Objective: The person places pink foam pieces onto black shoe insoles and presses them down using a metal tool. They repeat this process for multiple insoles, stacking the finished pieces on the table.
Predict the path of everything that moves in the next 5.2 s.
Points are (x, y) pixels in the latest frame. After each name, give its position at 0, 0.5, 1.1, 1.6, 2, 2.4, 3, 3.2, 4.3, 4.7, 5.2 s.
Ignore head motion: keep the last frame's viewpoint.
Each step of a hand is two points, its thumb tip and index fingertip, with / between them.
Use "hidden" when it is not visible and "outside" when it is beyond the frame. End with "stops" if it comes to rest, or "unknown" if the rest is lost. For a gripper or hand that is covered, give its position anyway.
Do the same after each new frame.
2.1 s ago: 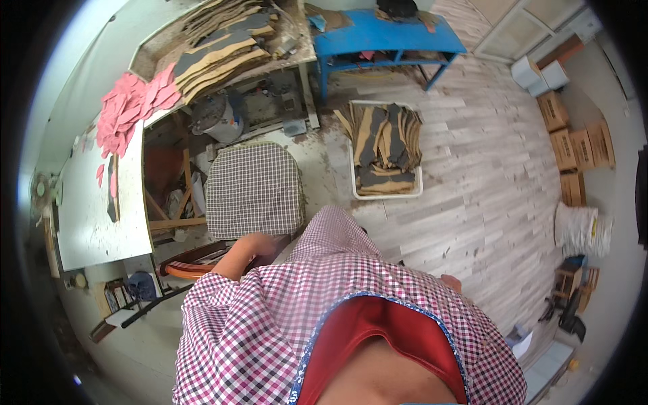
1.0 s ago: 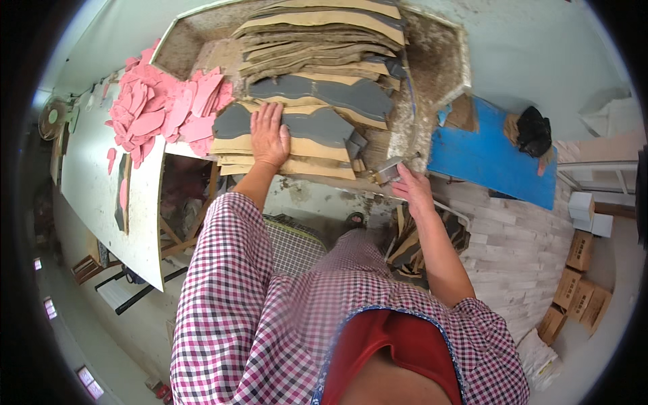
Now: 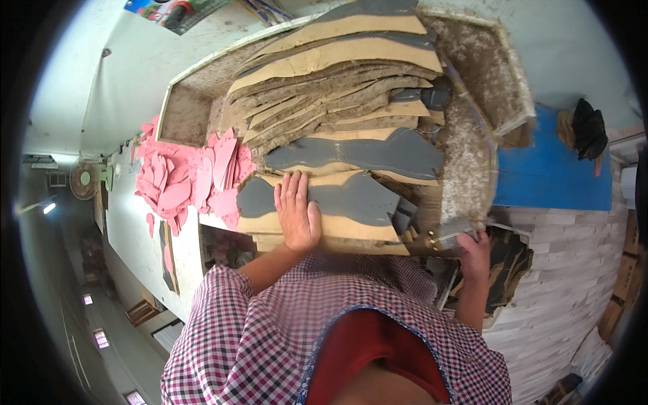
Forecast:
metal glue spray gun: (456, 234) (464, 241) (472, 326) (306, 303) (295, 292) (286, 292) (282, 285) (304, 294) (346, 289) (327, 296) (276, 285)
pink half-oval foam piece: hidden hidden (221, 158) (230, 155) (225, 156) (213, 167) (220, 244) (248, 265) (315, 227) (305, 238) (291, 242)
black and tan shoe panel: (320, 206) (320, 206) (320, 206) (320, 206) (320, 206) (320, 206) (320, 206) (320, 206) (320, 206) (320, 206) (304, 201)
left hand: (312, 205)/(304, 175) (312, 212)/(307, 188) (235, 147)/(222, 142) (243, 146)/(233, 143) (230, 149)/(217, 135) (213, 151)/(212, 139) (223, 192)/(225, 173) (266, 208)/(269, 190) (325, 184)/(322, 168) (320, 184)/(302, 155) (261, 176)/(254, 162)
right hand: (462, 233)/(465, 218) (488, 243)/(484, 220) (504, 315)/(542, 295) (344, 273)/(361, 272) (327, 255)/(345, 256) (318, 255)/(331, 255) (313, 251)/(328, 249) (335, 264)/(357, 261) (380, 268)/(406, 256) (360, 269)/(387, 262) (302, 250)/(315, 243)

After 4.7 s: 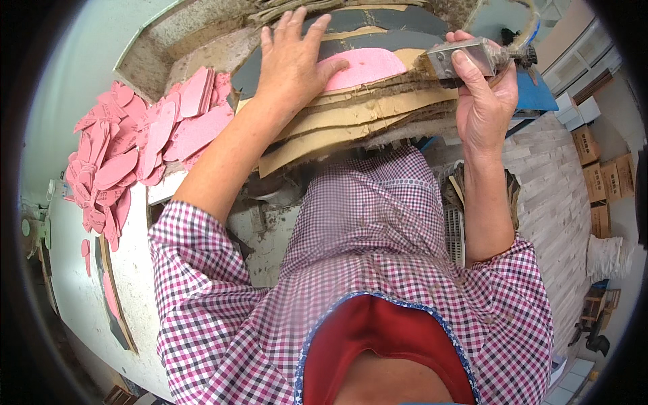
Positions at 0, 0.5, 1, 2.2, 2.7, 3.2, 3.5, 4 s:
metal glue spray gun: (464, 60) (397, 49) (437, 45) outside (414, 3) (372, 17) (442, 36) (521, 63)
pink half-oval foam piece: (362, 68) (345, 75) (363, 76) (362, 77) (365, 80) (356, 80) (365, 78) hidden
black and tan shoe panel: (346, 55) (330, 63) (340, 63) (341, 65) (341, 69) (338, 67) (346, 63) (333, 15)
left hand: (339, 58)/(324, 16) (260, 57)/(245, 54) (271, 58)/(269, 45) (274, 80)/(276, 60) (269, 87)/(273, 59) (263, 84)/(271, 57) (263, 80)/(270, 51) (267, 32)/(295, 6)
right hand: (459, 54)/(477, 40) (382, 49)/(404, 26) (421, 43)/(443, 22) outside (391, 4)/outside (352, 23)/outside (430, 30)/(457, 17) (544, 61)/(551, 39)

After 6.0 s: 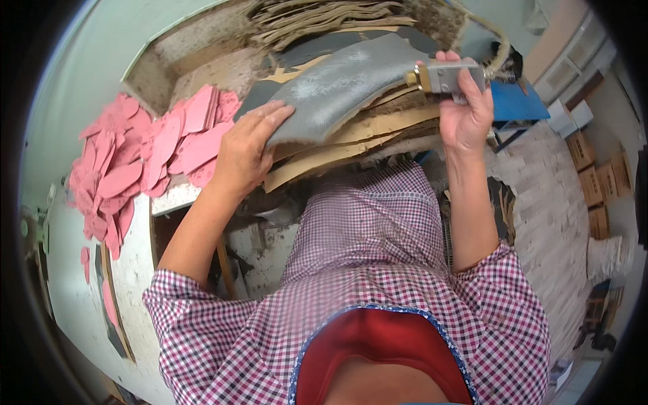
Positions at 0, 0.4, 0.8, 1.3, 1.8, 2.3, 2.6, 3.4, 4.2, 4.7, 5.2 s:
metal glue spray gun: (450, 78) (441, 97) (437, 93) (442, 95) (446, 102) (459, 101) (451, 100) (462, 46) (401, 66) (378, 84) (459, 87)
pink half-oval foam piece: hidden (280, 57) (108, 289) (120, 307) stops
black and tan shoe panel: (346, 84) (251, 60) (101, 287) (115, 304) stops
pink half-oval foam piece: hidden hidden hidden hidden hidden hidden hidden (206, 129) (245, 100) (261, 71) (352, 99)
left hand: (271, 137)/(290, 109) (227, 92)/(220, 72) (114, 336)/(113, 333) (129, 228)/(121, 234) (118, 230)/(113, 237) (124, 232)/(118, 243) (114, 247)/(108, 236) (195, 142)/(194, 138) (234, 105)/(233, 98) (246, 76)/(244, 63) (349, 90)/(342, 85)
right hand: (465, 72)/(463, 56) (456, 88)/(441, 75) (455, 85)/(440, 76) (457, 86)/(444, 76) (460, 91)/(453, 82) (475, 89)/(465, 84) (471, 89)/(458, 79) (458, 48)/(477, 22) (390, 75)/(409, 43) (361, 95)/(386, 59) (461, 83)/(478, 64)

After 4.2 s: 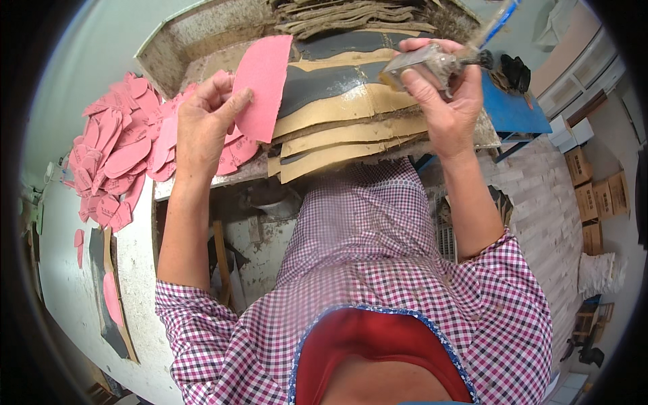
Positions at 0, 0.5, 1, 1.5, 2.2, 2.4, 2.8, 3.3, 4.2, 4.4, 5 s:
metal glue spray gun: (420, 68) (397, 82) (472, 92) (468, 104) (465, 82) (423, 87) (400, 80) (458, 56) (359, 35) (404, 42) (390, 72)
pink half-oval foam piece: (261, 87) (283, 59) (368, 96) (366, 102) (364, 99) (364, 99) (361, 100) (371, 105) (361, 108) (374, 107) (365, 110)
left hand: (247, 92)/(246, 86) (264, 63)/(261, 51) (363, 87)/(356, 82) (353, 89)/(345, 83) (319, 82)/(289, 38) (279, 98)/(262, 84) (276, 100)/(274, 85) (275, 114)/(273, 83) (280, 120)/(275, 86) (281, 120)/(275, 87) (278, 118)/(270, 89)
right hand: (409, 75)/(430, 46) (380, 92)/(406, 59) (475, 89)/(491, 73) (475, 100)/(489, 84) (451, 78)/(470, 66) (411, 86)/(434, 66) (385, 84)/(408, 58) (450, 50)/(469, 38) (343, 42)/(372, 10) (396, 39)/(421, 17) (373, 73)/(409, 46)

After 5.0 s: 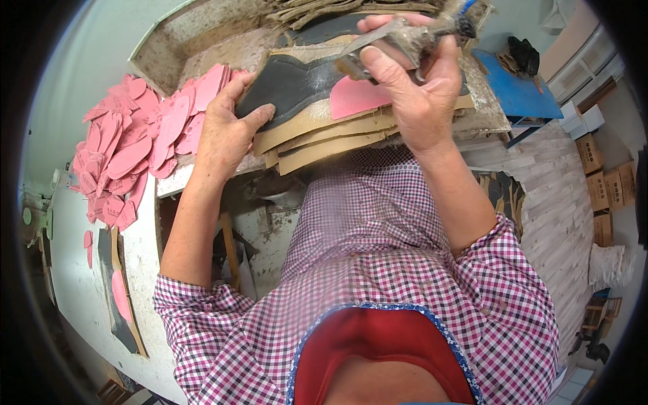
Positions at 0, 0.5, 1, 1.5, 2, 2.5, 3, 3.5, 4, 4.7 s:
metal glue spray gun: (385, 53) (518, 63) (431, 92) (500, 74) (433, 28) (450, 84) (454, 102) (454, 101) (464, 112) (470, 109)
pink half-oval foam piece: (364, 95) (391, 28) hidden hidden hidden hidden (112, 167) (119, 287) stops
black and tan shoe panel: (349, 85) (347, 23) (364, 79) (373, 79) (356, 85) (363, 54) (104, 166) (114, 285) stops
pink printed foam piece: hidden hidden hidden hidden hidden hidden hidden hidden (134, 188) (151, 198)
left hand: (272, 109)/(264, 79) (254, 23)/outside (292, 122)/(319, 107) (291, 128)/(314, 113) (306, 135)/(316, 120) (281, 108)/(281, 83) (95, 235)/(93, 227) (113, 271)/(102, 265) (117, 202)/(113, 199) (152, 211)/(139, 197)
right hand: (366, 55)/(404, 23) (534, 62)/(549, 38) (428, 92)/(443, 60) (496, 66)/(512, 58) (416, 27)/(437, 7) (467, 83)/(467, 62) (472, 94)/(459, 79) (473, 94)/(459, 79) (491, 109)/(479, 88) (495, 104)/(477, 83)

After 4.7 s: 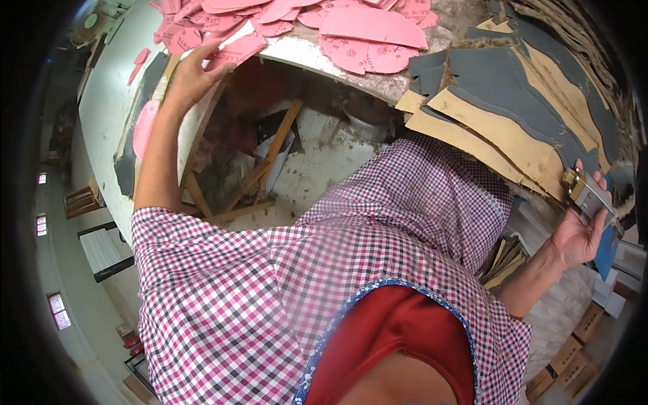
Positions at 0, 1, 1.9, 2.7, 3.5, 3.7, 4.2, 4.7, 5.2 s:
metal glue spray gun: (588, 197) (587, 220) (606, 201) (607, 219) (595, 213) (599, 217) (588, 170) (602, 201) (616, 163)
pink printed foam piece: (237, 51) (225, 50) (534, 60) (564, 153) (553, 148) (559, 152) (570, 156) (579, 170) (588, 178)
black and tan shoe panel: (511, 116) (511, 116) (511, 116) (511, 116) (511, 116) (511, 116) (550, 125) (558, 135) (568, 142)
left hand: (231, 65)/(222, 43) (218, 65)/(202, 45) (494, 31)/(489, 17) (553, 133)/(553, 123) (534, 119)/(537, 101) (532, 116)/(547, 83) (496, 71)/(481, 27) (500, 73)/(490, 56) (506, 73)/(504, 57)
right hand: (604, 213)/(604, 187) (601, 242)/(601, 208) (598, 196)/(618, 194) (611, 225)/(624, 223) (601, 219)/(611, 212) (601, 219)/(613, 219) (579, 168)/(605, 166) (602, 200)/(616, 200) (614, 153)/(627, 159)

